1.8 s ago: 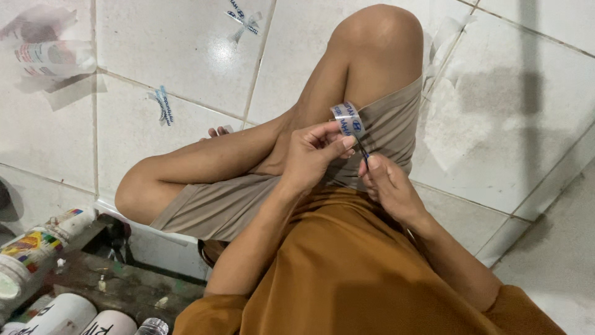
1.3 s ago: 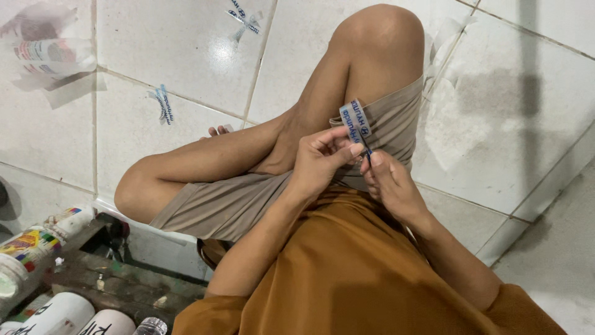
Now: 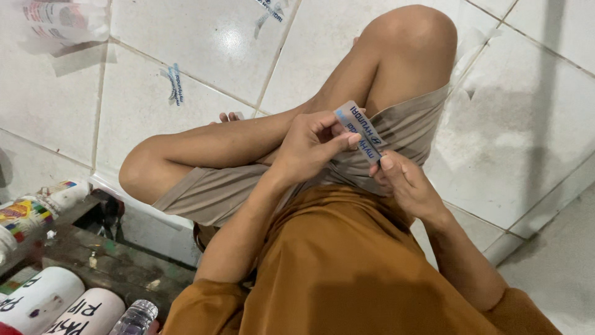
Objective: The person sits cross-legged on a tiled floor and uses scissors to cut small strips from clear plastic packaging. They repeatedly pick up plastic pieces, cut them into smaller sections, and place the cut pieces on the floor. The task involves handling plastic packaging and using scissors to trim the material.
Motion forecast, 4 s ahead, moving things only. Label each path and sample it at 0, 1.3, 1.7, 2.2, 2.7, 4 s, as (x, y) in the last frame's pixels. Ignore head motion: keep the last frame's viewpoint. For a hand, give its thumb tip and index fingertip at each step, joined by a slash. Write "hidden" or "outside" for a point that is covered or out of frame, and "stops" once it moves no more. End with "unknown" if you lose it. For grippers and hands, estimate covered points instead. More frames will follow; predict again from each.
blue-handled thread snips: (379, 158) (290, 101) (247, 22) outside (299, 11) outside
clear myHyundai label strip: (361, 133) (295, 103) (266, 36) (222, 37) (171, 86) (177, 86)
narrow Hyundai logo strip: hidden (295, 87) (265, 18) (270, 11) stops
left hand: (359, 137)/(353, 140) (285, 111)/(281, 106) (250, 40)/(252, 34) (207, 39)/(206, 30) (141, 80)/(131, 94) (282, 90)/(278, 67)
right hand: (386, 156)/(371, 175) (297, 100)/(305, 128) (255, 25)/(255, 46) outside outside/(291, 25) outside

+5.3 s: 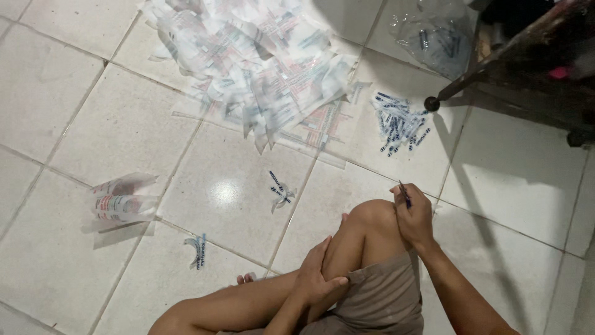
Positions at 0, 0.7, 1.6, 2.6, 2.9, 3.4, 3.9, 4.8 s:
blue-handled thread snips: (405, 195) (405, 198) (407, 200) (412, 193) (407, 202) (385, 210) (385, 214) (388, 206)
left hand: (346, 280)/(327, 236) (351, 282)/(333, 242) (352, 281)/(334, 241) (319, 283)/(306, 253) (320, 283)/(313, 263) (328, 270)/(324, 251) (337, 271)/(326, 239) (337, 269)/(327, 238)
right hand: (397, 188)/(391, 192) (398, 191)/(392, 192) (399, 191)/(393, 193) (402, 186)/(397, 189) (398, 191)/(393, 191) (378, 203)/(378, 201) (388, 208)/(379, 201) (390, 202)/(382, 195)

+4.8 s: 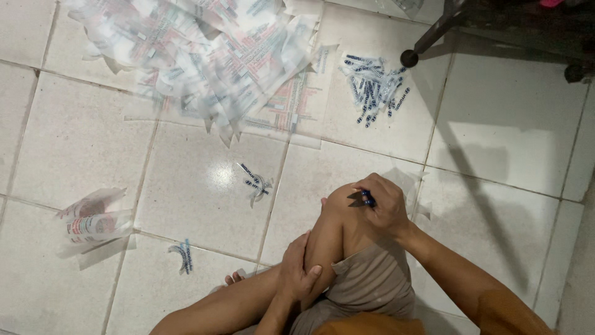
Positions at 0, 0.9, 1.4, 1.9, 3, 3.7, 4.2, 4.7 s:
blue-handled thread snips: (363, 198) (380, 180) outside outside outside (329, 122) (382, 122) (384, 146)
clear plastic bag of labels: outside outside outside outside (216, 103) outside (238, 326) outside
right hand: (365, 193)/(355, 187) (363, 166)/(357, 168) outside outside outside (278, 133)/(264, 144) (340, 123)/(317, 146) (347, 145)/(330, 162)

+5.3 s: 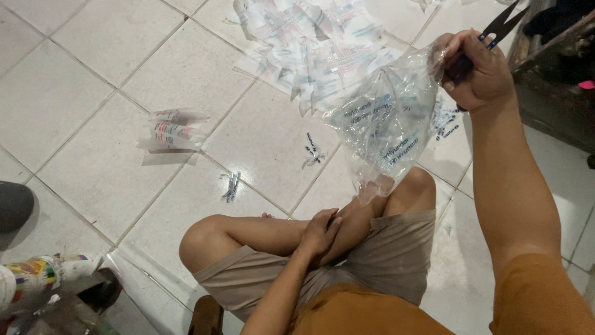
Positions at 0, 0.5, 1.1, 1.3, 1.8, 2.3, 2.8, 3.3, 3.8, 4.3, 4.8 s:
blue-handled thread snips: (487, 40) (482, 46) (432, 69) (409, 75) (405, 80) (368, 110) (278, 86) (295, 126) (225, 165) (187, 166) (184, 162)
clear plastic bag of labels: (384, 126) (380, 127) (350, 158) (335, 161) (334, 158) (320, 178) (262, 147) (259, 143) stops
left hand: (339, 220)/(337, 209) (339, 219)/(336, 208) (324, 204)/(323, 197) (324, 205)/(324, 197) (327, 212)/(323, 197) (284, 188)/(272, 164) (255, 152)/(252, 142) (255, 144)/(236, 127) (221, 157)/(223, 148) (174, 155)/(188, 148) (182, 152)/(193, 147)
right hand: (466, 36)/(450, 55) (462, 42)/(445, 61) (415, 63)/(398, 82) (393, 77)/(380, 96) (389, 79)/(376, 99) (352, 109)/(343, 123) (265, 91)/(264, 105) (281, 139)/(283, 134) (272, 169)/(265, 169) (254, 158)/(253, 145) (235, 161)/(240, 142)

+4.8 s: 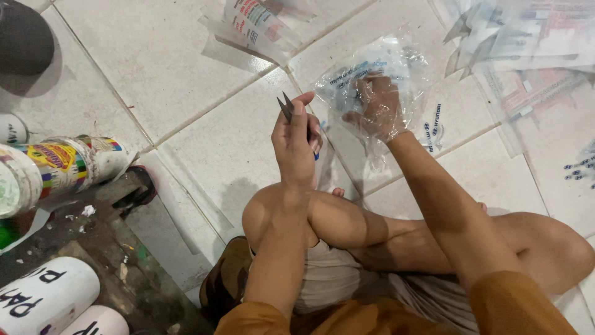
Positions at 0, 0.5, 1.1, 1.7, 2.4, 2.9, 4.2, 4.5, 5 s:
blue-handled thread snips: (294, 119) (294, 114) (301, 114) (323, 116) (352, 129) (362, 138) (397, 154) stops
small bunch of Hyundai labels: hidden hidden (379, 115) (538, 209) outside outside hidden hidden hidden
left hand: (297, 104)/(312, 96) (309, 104)/(316, 96) (314, 103)/(318, 95) (341, 109)/(342, 101) (365, 129)/(365, 126) (388, 138)/(378, 127) (400, 150)/(401, 143) stops
right hand: (340, 113)/(355, 84) (341, 108)/(351, 101) (374, 116)/(378, 115) (552, 218)/(553, 214) outside outside (350, 95)/(351, 80) (356, 89)/(361, 81) (367, 89)/(370, 90)

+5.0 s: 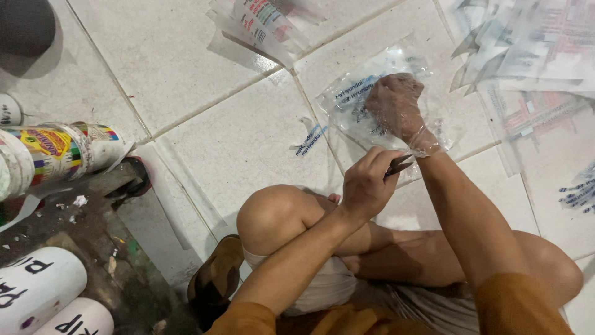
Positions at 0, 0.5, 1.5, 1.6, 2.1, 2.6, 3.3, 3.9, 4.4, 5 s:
blue-handled thread snips: (397, 167) (378, 155) (358, 70) (355, 68) (354, 81) (353, 103) (352, 146) (362, 217) (377, 254) (379, 281)
clear plastic bag of labels: (381, 100) (379, 102) (364, 102) (368, 102) (371, 109) (365, 135) (385, 155) (411, 211) (428, 251) (438, 280)
small bunch of Hyundai labels: (379, 100) (544, 197) hidden hidden hidden hidden hidden hidden hidden hidden
left hand: (397, 164)/(401, 157) (393, 151)/(391, 146) (373, 69)/(357, 65) (372, 72)/(354, 70) (368, 93)/(363, 84) (365, 128)/(353, 116) (371, 165)/(365, 153) (387, 229)/(375, 223) (401, 275)/(399, 253) (413, 305)/(406, 282)
right hand: (369, 99)/(372, 101) (556, 200)/(552, 200) (429, 163)/(427, 145) (413, 147)/(418, 130) (377, 144)/(401, 120) (352, 159)/(377, 128) (444, 238)/(465, 215) (509, 326)/(508, 312) (491, 322)/(478, 303) outside/(510, 314)

